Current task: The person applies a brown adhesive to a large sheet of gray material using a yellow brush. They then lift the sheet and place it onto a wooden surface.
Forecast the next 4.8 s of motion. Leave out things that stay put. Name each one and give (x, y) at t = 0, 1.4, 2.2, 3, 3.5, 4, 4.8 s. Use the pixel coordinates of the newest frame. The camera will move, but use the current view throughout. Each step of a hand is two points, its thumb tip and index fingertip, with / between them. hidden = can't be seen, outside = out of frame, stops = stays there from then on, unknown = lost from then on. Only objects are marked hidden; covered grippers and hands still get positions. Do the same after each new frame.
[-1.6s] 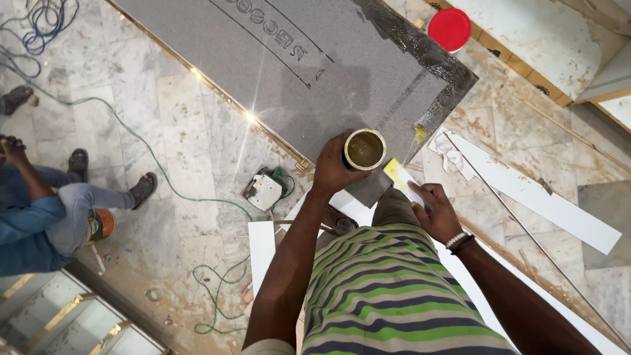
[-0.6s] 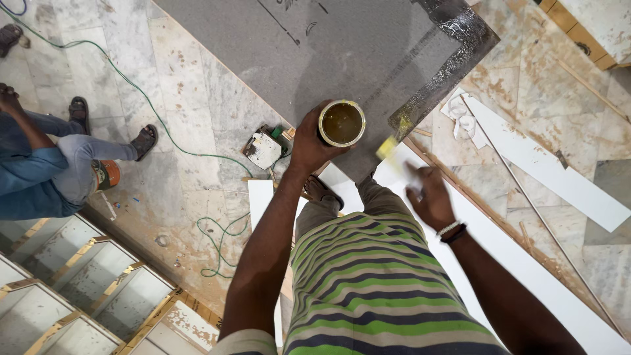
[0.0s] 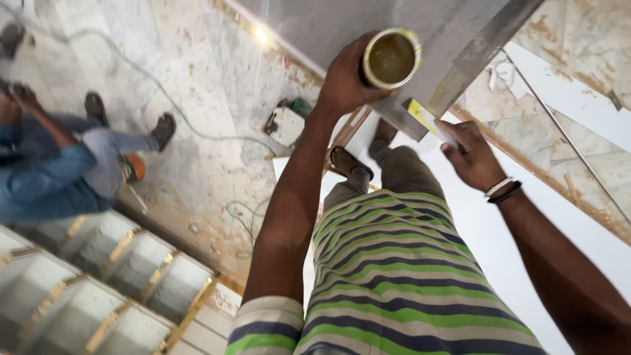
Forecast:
open tin of brown adhesive: (390, 60) (378, 44) (371, 47) (364, 53) (366, 51) (354, 52) (335, 34)
flat yellow-tipped spreader strip: (432, 123) (393, 156) (361, 144) (506, 88) (404, 55) (364, 48) (290, 68)
left hand: (394, 94)/(380, 33) (381, 80)/(377, 20) (357, 82)/(370, 23) (354, 79)/(370, 19) (358, 80)/(373, 16) (339, 75)/(363, 16) (309, 60)/(341, 9)
right hand: (447, 145)/(445, 120) (388, 176)/(405, 157) (343, 160)/(366, 146) (489, 108)/(511, 87) (438, 78)/(441, 61) (383, 64)/(394, 51) (300, 90)/(269, 54)

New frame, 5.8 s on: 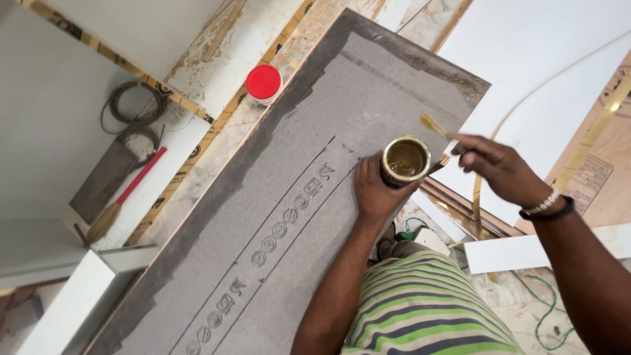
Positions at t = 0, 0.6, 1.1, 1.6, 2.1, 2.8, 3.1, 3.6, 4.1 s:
open tin of brown adhesive: (404, 162) (405, 166) (388, 184) (390, 181) (363, 235) (361, 231) stops
flat yellow-tipped spreader strip: (446, 135) (475, 137) (480, 132) (464, 120) (478, 107) (448, 148) (428, 158) (423, 184) (400, 196)
left hand: (423, 178)/(387, 151) (426, 180)/(392, 149) (409, 202)/(378, 171) (410, 202)/(376, 171) (384, 247)/(354, 212) (380, 250)/(347, 218) (379, 251)/(346, 220) stops
right hand: (475, 154)/(461, 135) (487, 151)/(483, 133) (498, 138)/(486, 149) (467, 135)/(463, 120) (483, 120)/(480, 106) (453, 168)/(469, 156) (439, 170)/(438, 157) (428, 207)/(433, 189) (404, 218)/(404, 200)

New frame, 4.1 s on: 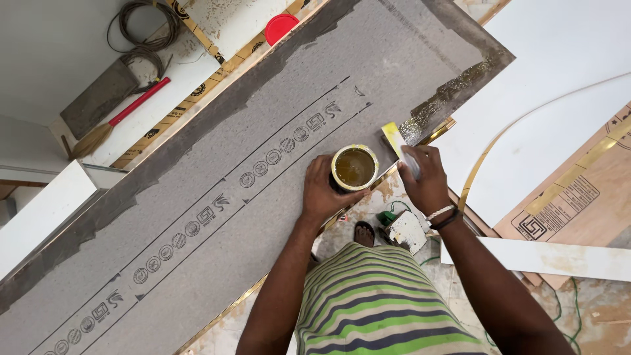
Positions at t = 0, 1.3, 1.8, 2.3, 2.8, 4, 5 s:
open tin of brown adhesive: (353, 169) (294, 204) (295, 207) (261, 230) (257, 229) (266, 229) (246, 244)
flat yellow-tipped spreader strip: (401, 149) (379, 175) (338, 240) (328, 214) (250, 241) (287, 246) (343, 225)
left hand: (368, 193)/(343, 159) (305, 228)/(283, 191) (303, 230)/(281, 191) (276, 256)/(253, 221) (278, 254)/(252, 217) (274, 251)/(250, 217) (256, 270)/(234, 233)
right hand: (399, 171)/(404, 153) (378, 190)/(384, 178) (336, 249)/(343, 232) (332, 243)/(336, 218) (262, 239)/(269, 238) (306, 245)/(287, 253) (348, 240)/(353, 224)

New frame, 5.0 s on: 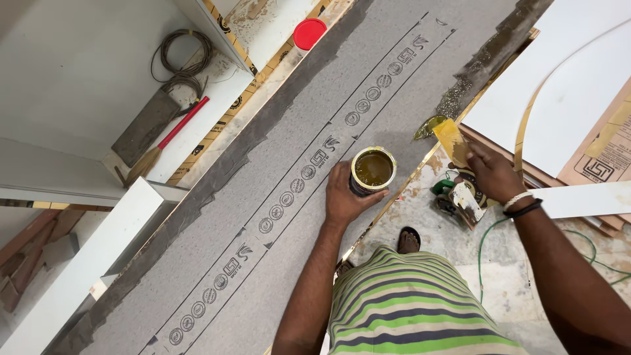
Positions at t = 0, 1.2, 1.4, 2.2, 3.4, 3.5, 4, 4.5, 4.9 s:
open tin of brown adhesive: (373, 171) (350, 194) (334, 218) (338, 214) (308, 247) (306, 246) (281, 271) stops
flat yellow-tipped spreader strip: (455, 145) (412, 190) (449, 128) (424, 156) (373, 228) (368, 257) (359, 222) (375, 217) (345, 266)
left hand: (387, 194)/(360, 162) (368, 215)/(339, 189) (355, 236)/(328, 205) (354, 237)/(327, 205) (334, 264)/(304, 238) (330, 267)/(300, 242) (298, 293)/(271, 263) stops
right hand: (468, 152)/(462, 143) (422, 206)/(422, 187) (453, 146)/(453, 134) (429, 178)/(431, 162) (378, 251)/(379, 227) (377, 270)/(374, 248) (365, 237)/(365, 219) (373, 238)/(379, 223) (348, 288)/(354, 266)

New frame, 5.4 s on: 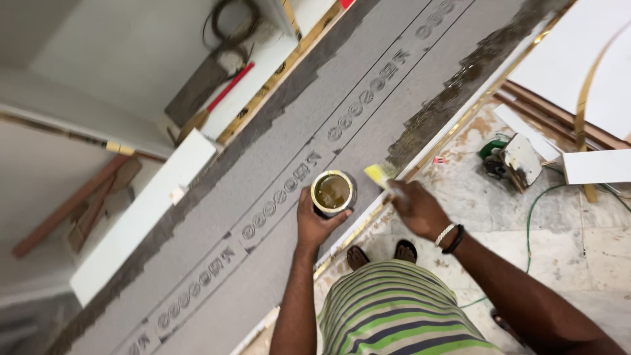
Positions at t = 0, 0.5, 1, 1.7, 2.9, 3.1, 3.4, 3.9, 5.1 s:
open tin of brown adhesive: (332, 193) (324, 205) (315, 220) (321, 232) (309, 235) (307, 236) (307, 234) (292, 247) (291, 252)
flat yellow-tipped spreader strip: (385, 183) (408, 167) (361, 222) (334, 241) (385, 196) (388, 207) (394, 212) (375, 212) (400, 174)
left hand: (350, 215)/(326, 187) (343, 221)/(318, 195) (329, 240)/(305, 212) (325, 254)/(306, 218) (326, 256)/(300, 227) (326, 254)/(299, 225) (324, 255)/(298, 229) (303, 252)/(278, 231) (308, 272)/(282, 242)
right hand: (401, 193)/(401, 174) (408, 191)/(410, 168) (376, 243)/(369, 210) (340, 264)/(338, 235) (392, 198)/(400, 212) (392, 210)/(403, 224) (400, 220)/(393, 213) (384, 231)/(364, 223) (417, 202)/(411, 184)

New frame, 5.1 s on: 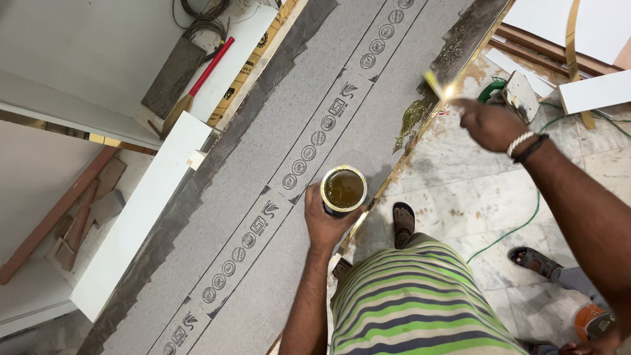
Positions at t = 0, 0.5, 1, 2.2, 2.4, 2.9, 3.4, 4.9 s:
open tin of brown adhesive: (343, 191) (345, 191) (347, 190) (340, 211) (319, 237) (321, 236) (318, 235) (284, 279)
flat yellow-tipped spreader strip: (443, 94) (421, 162) (410, 143) (396, 190) (406, 155) (364, 228) (360, 195) (278, 290)
left hand: (366, 208)/(332, 182) (365, 208)/(333, 183) (365, 209)/(331, 182) (352, 234)/(322, 200) (335, 258)/(303, 228) (335, 255)/(301, 226) (340, 263)/(301, 222) (302, 298)/(270, 266)
right hand: (467, 118)/(454, 103) (434, 183)/(431, 155) (434, 156)/(426, 141) (409, 218)/(403, 192) (413, 186)/(408, 164) (378, 249)/(374, 223) (372, 220)/(365, 200) (294, 303)/(289, 292)

